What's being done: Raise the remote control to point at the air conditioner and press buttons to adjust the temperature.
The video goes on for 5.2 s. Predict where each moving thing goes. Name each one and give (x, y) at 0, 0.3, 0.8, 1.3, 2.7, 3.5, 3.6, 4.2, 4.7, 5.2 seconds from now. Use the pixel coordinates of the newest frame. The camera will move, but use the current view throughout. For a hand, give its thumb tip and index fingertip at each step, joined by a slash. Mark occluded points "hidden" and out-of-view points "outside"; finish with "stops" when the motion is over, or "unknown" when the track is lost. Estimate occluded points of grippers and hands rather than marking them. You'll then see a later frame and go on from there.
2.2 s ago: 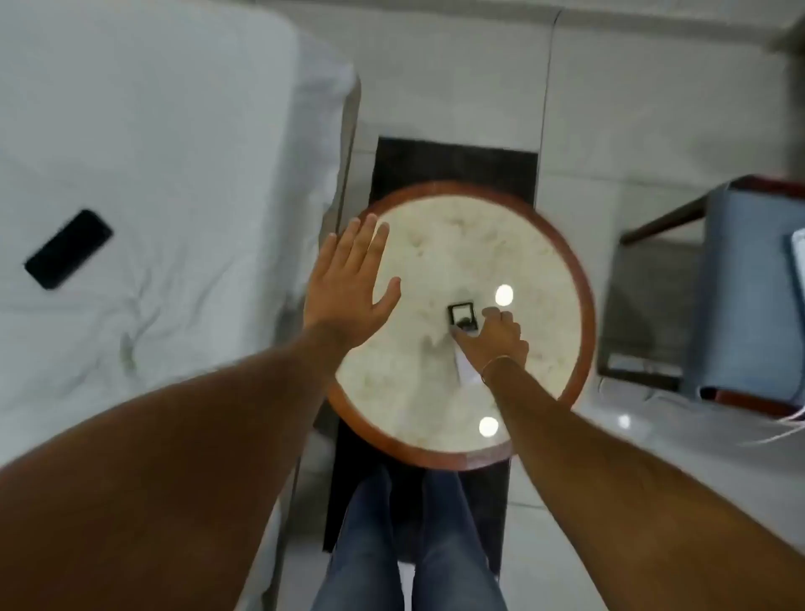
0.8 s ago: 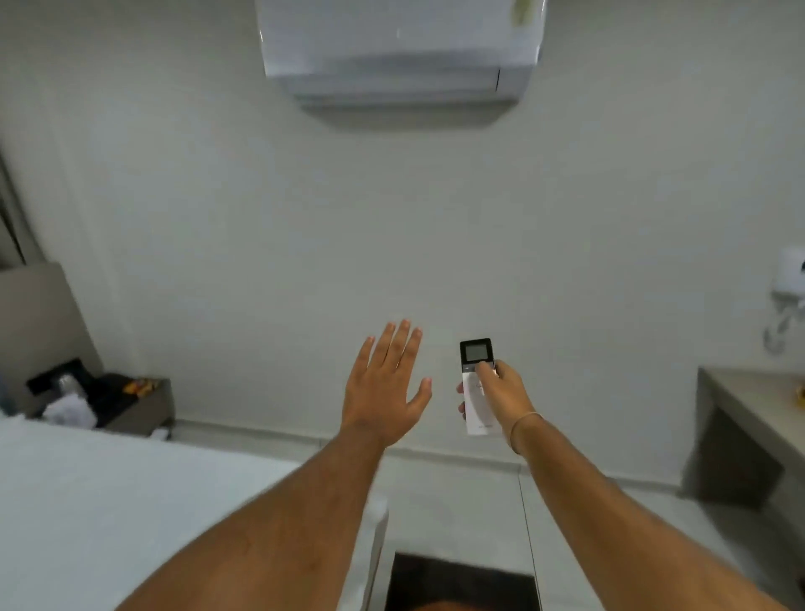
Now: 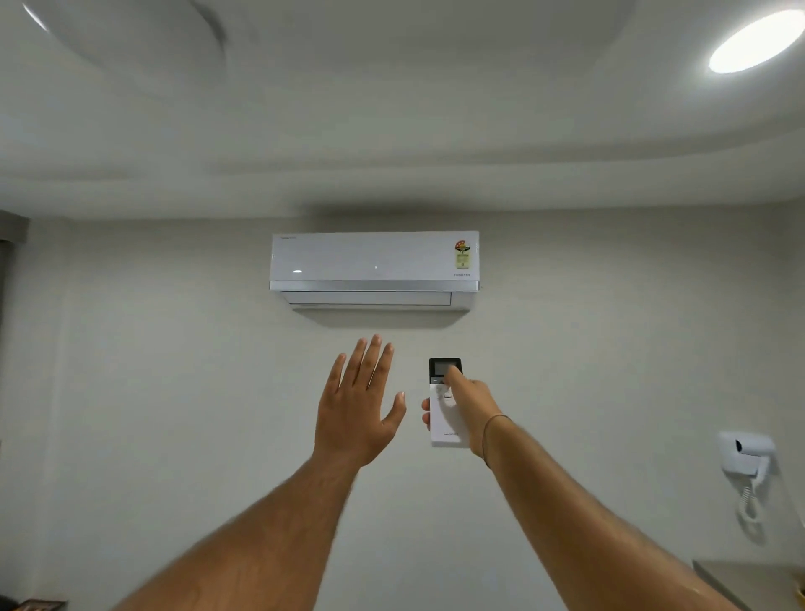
left hand: (396, 393)/(384, 345) (387, 385)/(374, 339) (384, 387)/(371, 341) (383, 389)/(371, 344) (391, 392)/(379, 347) (383, 395)/(361, 349) (383, 396)/(359, 350) (388, 398)/(368, 351) (389, 395)/(370, 349) (393, 393)/(373, 346)
right hand: (445, 380)/(434, 393) (442, 375)/(431, 388) (437, 373)/(430, 387) (438, 377)/(423, 392) (438, 400)/(425, 406) stops

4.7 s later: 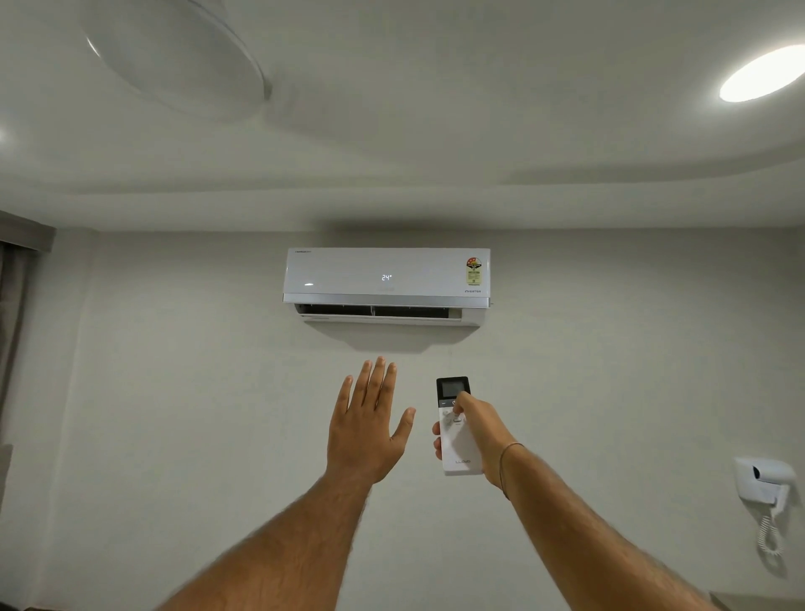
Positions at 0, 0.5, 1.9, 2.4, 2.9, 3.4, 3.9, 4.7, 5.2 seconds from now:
white air conditioner remote with black display: (458, 426) (458, 424) (449, 418) (450, 418) (451, 412) (450, 413) (447, 411) (445, 405) (443, 403)
left hand: (406, 409)/(388, 363) (411, 407)/(391, 360) (399, 407)/(384, 361) (397, 403)/(389, 358) (396, 403)/(393, 353) (398, 401)/(388, 351) (398, 400)/(385, 354) (394, 396)/(381, 350) (395, 394)/(383, 349)
right hand: (452, 418)/(442, 422) (452, 416)/(440, 422) (446, 405)/(446, 399) (445, 404)/(446, 400) (448, 397)/(444, 397) (444, 395)/(443, 397) (442, 396)/(441, 396) (440, 391)/(438, 390) (439, 388)/(438, 386)

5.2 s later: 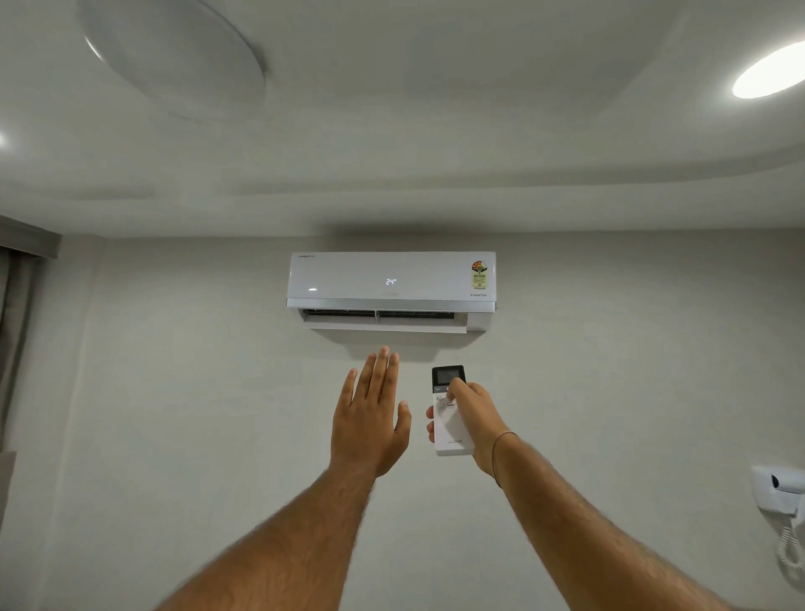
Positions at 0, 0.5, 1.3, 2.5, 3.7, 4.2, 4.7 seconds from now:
left hand: (401, 401)/(388, 354) (402, 402)/(388, 355) (399, 398)/(387, 351) (403, 383)/(391, 333) stops

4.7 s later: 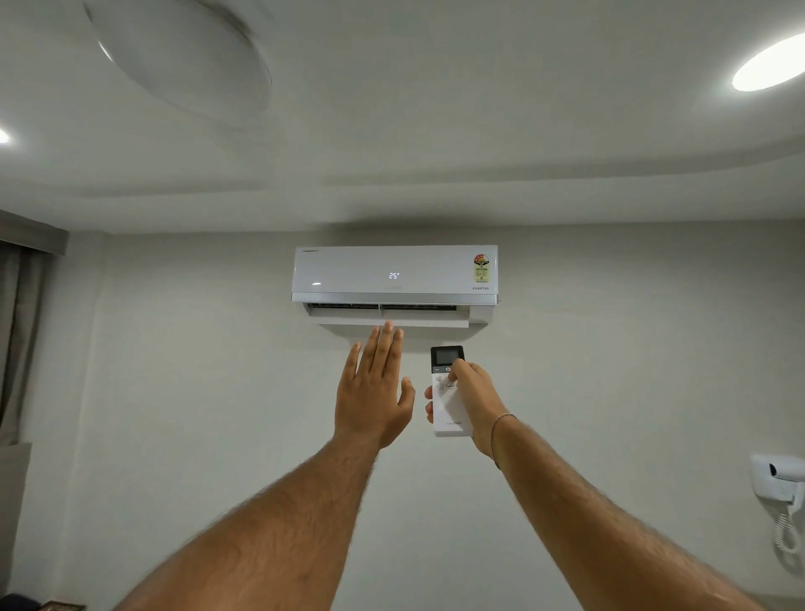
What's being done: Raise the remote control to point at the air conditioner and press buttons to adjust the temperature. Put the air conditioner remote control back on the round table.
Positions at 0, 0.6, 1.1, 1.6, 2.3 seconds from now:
white air conditioner remote with black display: (452, 391) (453, 389) (453, 433) outside outside
left hand: (405, 378)/(392, 329) (404, 378)/(393, 330) (391, 426)/(388, 376) outside/(391, 569) outside
right hand: (446, 378)/(444, 374) (427, 380)/(463, 359) (433, 425)/(459, 406) outside outside

